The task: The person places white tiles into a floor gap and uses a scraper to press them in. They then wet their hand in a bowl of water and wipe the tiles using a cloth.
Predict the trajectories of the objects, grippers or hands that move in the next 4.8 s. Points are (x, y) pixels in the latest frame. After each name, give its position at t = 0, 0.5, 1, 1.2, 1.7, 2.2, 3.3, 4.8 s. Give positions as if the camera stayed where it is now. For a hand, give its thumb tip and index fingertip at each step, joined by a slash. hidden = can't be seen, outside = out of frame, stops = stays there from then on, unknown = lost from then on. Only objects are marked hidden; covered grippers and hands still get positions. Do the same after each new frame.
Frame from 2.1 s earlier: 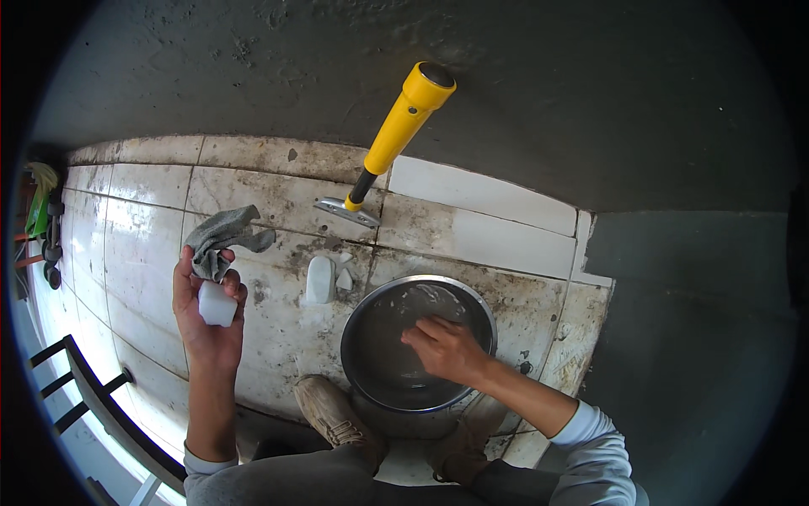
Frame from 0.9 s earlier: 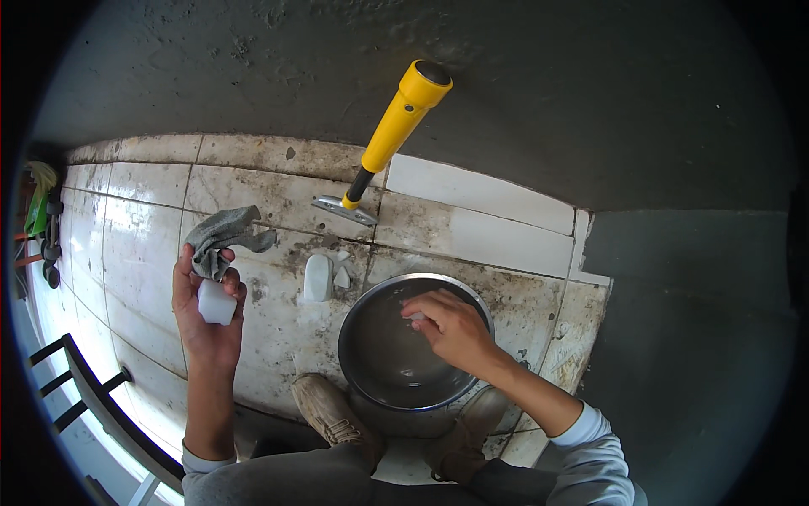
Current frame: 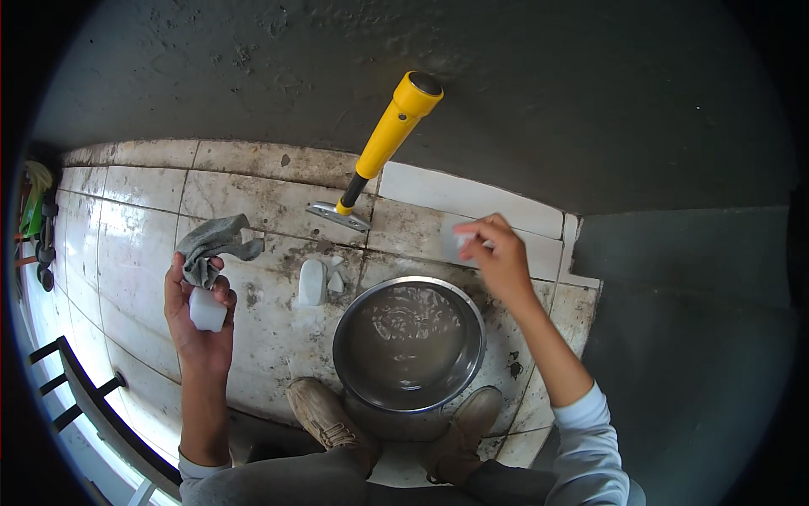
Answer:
gray cloth: (212, 245) (215, 242) (228, 233) (227, 233) (228, 234) (229, 232) (218, 237) (222, 240)
white sponge block: (207, 310) (209, 305) (220, 294) (219, 294) (220, 293) (220, 293) (212, 299) (216, 307)
small white sponge piece: (464, 239) (484, 198) (440, 185) (419, 180) (390, 188) (389, 194) (392, 192) hidden
left hand: (175, 260)/(195, 251) (178, 256)/(200, 250) (192, 244)/(213, 241) (190, 245)/(210, 242) (192, 244)/(213, 241) (192, 244)/(213, 240) (183, 250)/(204, 247) (181, 256)/(204, 249)
right hand: (469, 245)/(460, 232) (488, 205)/(484, 194) (449, 203)/(442, 182) (428, 200)/(421, 178) (402, 195)/(394, 172) (401, 200)/(386, 186) (400, 193)/(393, 190) (405, 364)/(398, 356)

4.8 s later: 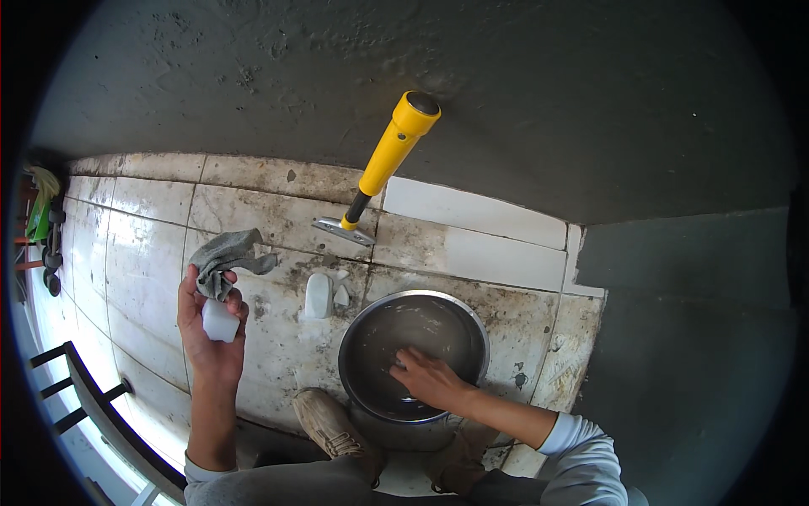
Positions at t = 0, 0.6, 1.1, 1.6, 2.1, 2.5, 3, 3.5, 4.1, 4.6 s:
small white sponge piece: hidden hidden hidden hidden hidden hidden (394, 356) (505, 219) (435, 208) (398, 197)
left hand: (185, 272)/(207, 266) (183, 272)/(205, 267) (186, 271)/(205, 267) (184, 272)/(203, 268) (185, 272)/(205, 268) (185, 273)/(206, 269) (185, 272)/(205, 270) (187, 275)/(202, 261) (195, 263)/(215, 259) (200, 263)/(214, 253)
right hand: (406, 376)/(399, 368) (399, 376)/(394, 367) (398, 373)/(399, 362) (392, 384)/(388, 375) (391, 388)/(385, 379) (393, 390)/(374, 371) (405, 356)/(392, 347) (504, 225)/(506, 220) (443, 213)/(437, 210) (404, 204)/(398, 203)

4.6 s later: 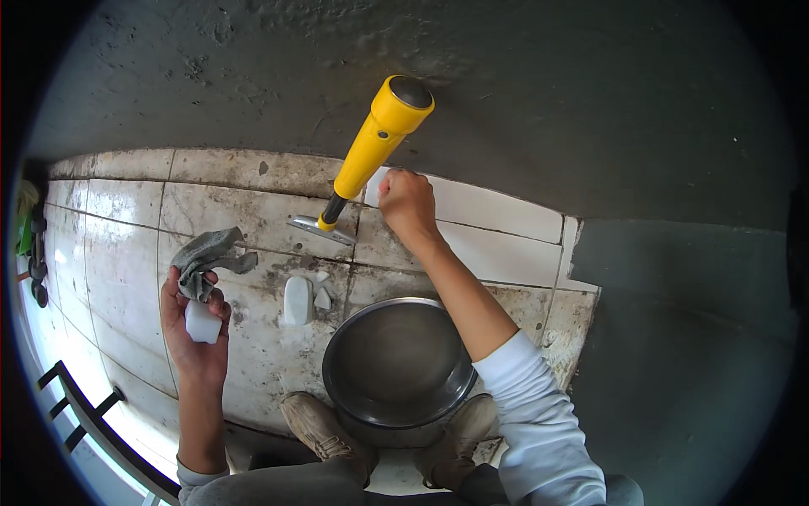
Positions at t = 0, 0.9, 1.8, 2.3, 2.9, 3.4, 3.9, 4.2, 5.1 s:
gray cloth: (207, 258) (195, 264) (187, 268) (191, 269) (189, 279) stops
white sponge block: (202, 323) (194, 331) (187, 335) (191, 341) (189, 350) (189, 354) stops
small white sponge piece: (384, 186) (433, 205) (387, 189) hidden hidden hidden hidden hidden hidden
left hand: (172, 275)/(185, 264) (157, 281)/(180, 277) (150, 289)/(170, 285) (154, 293)/(171, 281) (149, 301)/(168, 292) (149, 305)/(167, 298) stops
right hand: (391, 194)/(384, 193) (439, 207)/(434, 207) (388, 197)/(387, 193) (393, 371)/(382, 363) (381, 398)/(365, 388) (387, 384)/(379, 376) (388, 378)/(377, 362) (403, 363)/(390, 346) (407, 367)/(401, 357)

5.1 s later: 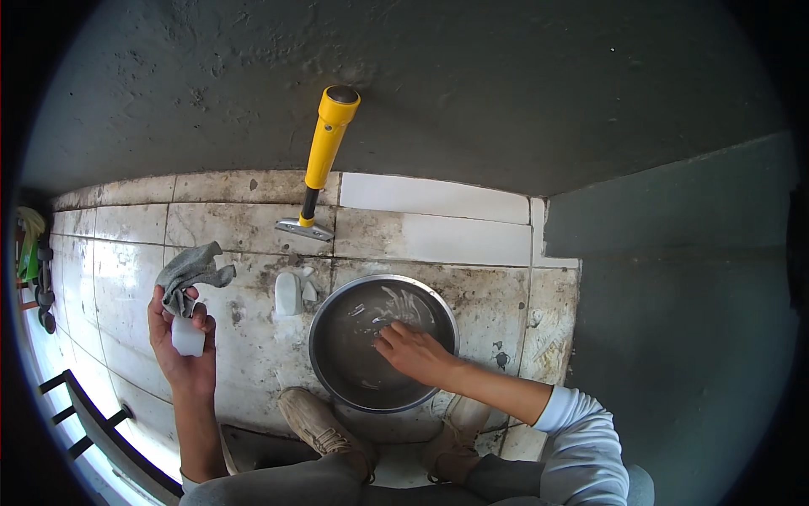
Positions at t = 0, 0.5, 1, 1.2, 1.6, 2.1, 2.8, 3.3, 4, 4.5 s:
small white sponge piece: hidden hidden hidden hidden hidden (404, 338) (379, 354) (462, 291) (540, 222) (535, 206)
right hand: (394, 354)/(387, 345) (362, 368)/(372, 364) (388, 352)/(380, 343) (375, 358)/(372, 349) (371, 366)/(376, 361) (409, 342)/(393, 334) (392, 365)/(375, 351) (386, 378)/(383, 370) (541, 227)/(538, 218) (542, 208)/(538, 200)

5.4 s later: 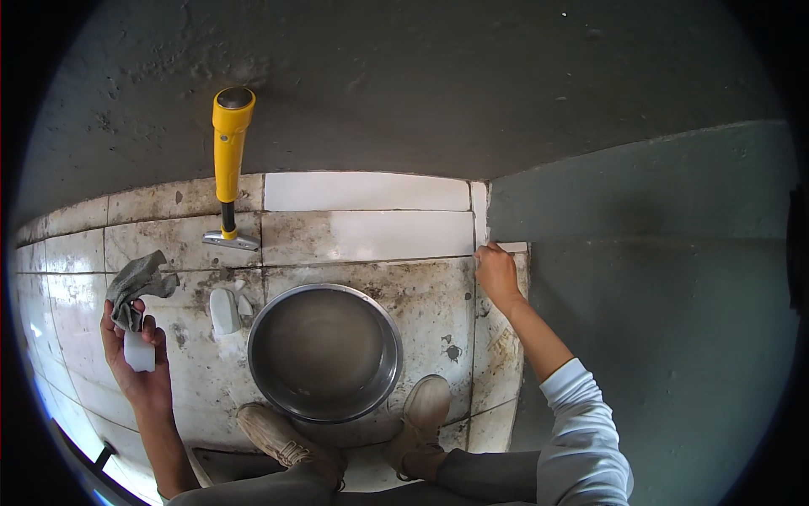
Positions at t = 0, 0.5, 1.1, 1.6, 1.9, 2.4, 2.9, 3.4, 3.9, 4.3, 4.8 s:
small white sponge piece: (479, 254) (475, 215) (493, 252) (519, 250) (524, 249) (471, 204) (463, 204) (458, 202) (470, 197) (468, 196) (445, 197)
right hand: (483, 262)/(479, 259) (482, 222)/(477, 218) (496, 278)/(493, 254) (518, 268)/(521, 247) (523, 260)/(523, 252) (472, 212)/(466, 207) (475, 207)/(467, 204) (459, 205)/(453, 201) (472, 199)/(466, 191) (471, 199)/(467, 194) (450, 203)/(445, 202)

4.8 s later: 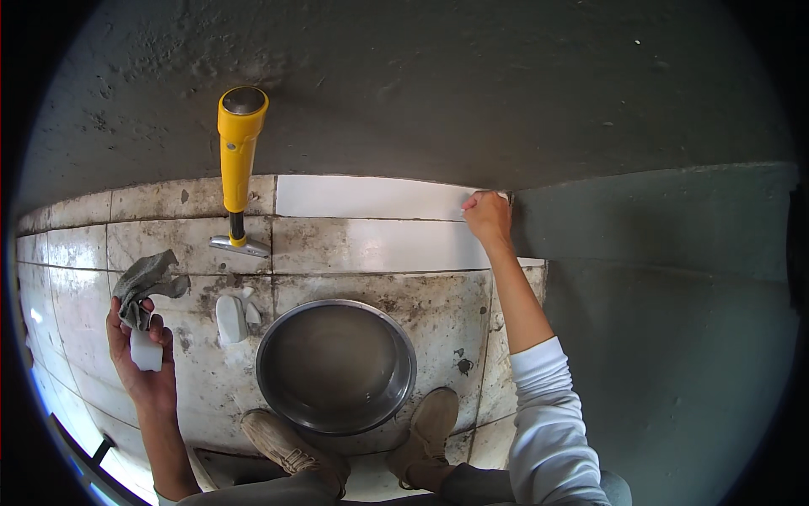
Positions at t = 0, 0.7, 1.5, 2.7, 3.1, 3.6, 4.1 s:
gray cloth: (147, 282) (138, 290) (131, 297) (123, 307) stops
white sponge block: (147, 350) (144, 361) (139, 364) (134, 375) stops
small white sponge piece: (468, 205) (366, 195) hidden hidden hidden (337, 339) hidden
left hand: (120, 308)/(126, 288) (106, 316)/(123, 310) (103, 322)/(116, 312) (97, 333)/(112, 326) stops
right hand: (473, 212)/(467, 210) (373, 201)/(369, 202) (300, 206)/(296, 205) (337, 369)/(322, 358) (346, 361)/(329, 347) (339, 348)/(330, 336) (345, 354)/(322, 335)

